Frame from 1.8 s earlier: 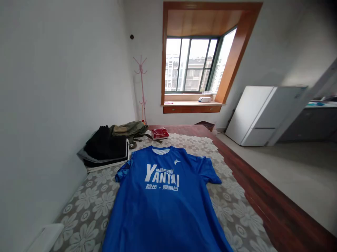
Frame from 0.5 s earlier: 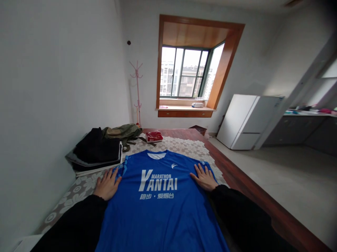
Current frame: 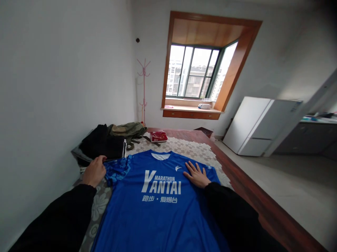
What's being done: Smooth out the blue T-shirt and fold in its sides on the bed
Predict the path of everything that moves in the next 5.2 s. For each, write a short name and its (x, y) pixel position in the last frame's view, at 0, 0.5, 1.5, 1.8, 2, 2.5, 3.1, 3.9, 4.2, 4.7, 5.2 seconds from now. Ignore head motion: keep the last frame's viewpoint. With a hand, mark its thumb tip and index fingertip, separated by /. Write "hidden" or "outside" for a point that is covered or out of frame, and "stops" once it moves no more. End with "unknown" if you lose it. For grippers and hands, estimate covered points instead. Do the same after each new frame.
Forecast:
left hand: (103, 166)/(107, 160) (133, 178)/(128, 165) (153, 162)/(149, 154) (152, 162)/(148, 154) (153, 163)/(148, 154) (153, 167)/(151, 161) (154, 167)/(151, 161) (147, 168)/(146, 163) (111, 170)/(106, 169) (110, 163)/(110, 163) (121, 192)/(126, 180)
right hand: (184, 172)/(186, 164) (185, 175)/(190, 165) (167, 165)/(171, 155) (168, 166)/(172, 156) (172, 164)/(173, 155) unknown

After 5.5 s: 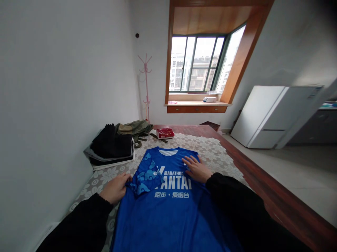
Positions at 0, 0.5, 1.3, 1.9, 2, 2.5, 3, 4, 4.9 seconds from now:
blue T-shirt: (172, 202) (168, 204) (162, 204) (168, 204) (171, 204) stops
left hand: (125, 188)/(132, 185) (122, 185)/(125, 183) (123, 185)/(130, 185) (134, 188)/(138, 180) (136, 184)/(139, 177) (157, 167)/(144, 156) (155, 165)/(142, 156) (159, 167)/(144, 157) (158, 166)/(145, 157)
right hand: (184, 172)/(180, 162) (161, 192)/(155, 183) (140, 164)/(139, 157) (150, 173)/(148, 163) (164, 169)/(162, 161) (187, 164)/(195, 156) (187, 165)/(195, 156) (185, 167)/(194, 157) unknown

